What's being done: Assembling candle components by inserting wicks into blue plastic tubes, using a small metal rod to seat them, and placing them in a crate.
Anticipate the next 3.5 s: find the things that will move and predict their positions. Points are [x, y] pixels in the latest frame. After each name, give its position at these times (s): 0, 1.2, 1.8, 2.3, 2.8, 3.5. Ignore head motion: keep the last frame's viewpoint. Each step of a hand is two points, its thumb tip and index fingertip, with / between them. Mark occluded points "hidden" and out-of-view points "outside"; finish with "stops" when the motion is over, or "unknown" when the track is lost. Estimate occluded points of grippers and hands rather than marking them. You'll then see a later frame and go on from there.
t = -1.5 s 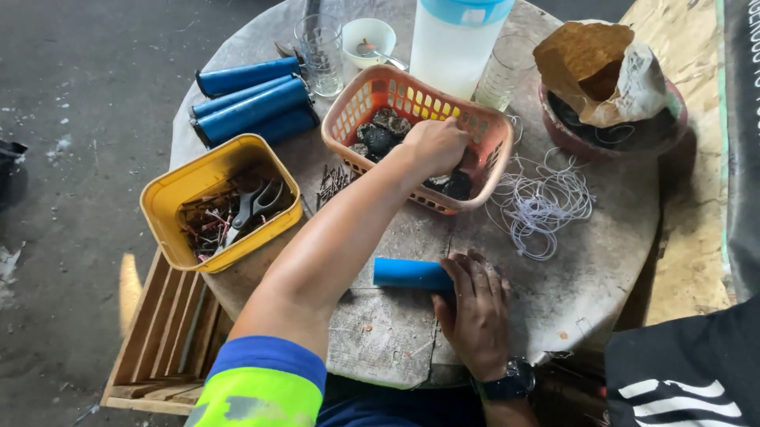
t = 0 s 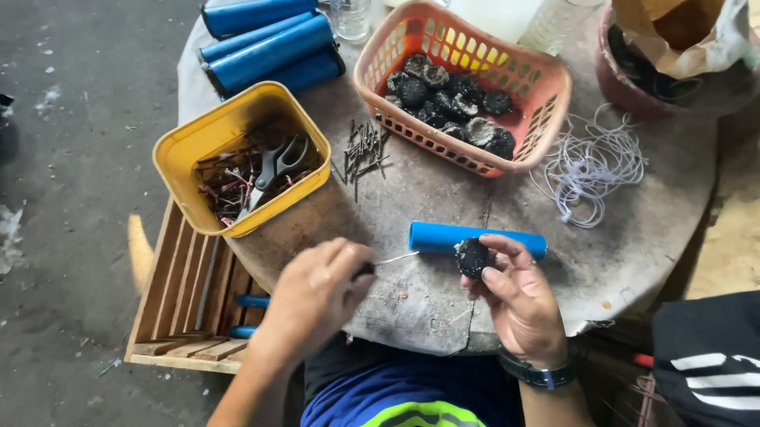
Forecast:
round black cap: [471, 256] [451, 270] [406, 267] [381, 272] [372, 278] [384, 275]
left hand: [373, 276]/[370, 259] [442, 279]/[441, 268] [385, 285]/[395, 267] [369, 289]/[375, 277] [358, 294]/[367, 281] [368, 293]/[375, 280]
right hand: [490, 273]/[486, 241] [455, 290]/[458, 267] [538, 245]/[535, 225] [611, 105]/[606, 100] [556, 104]/[546, 102] [657, 99]/[653, 91]

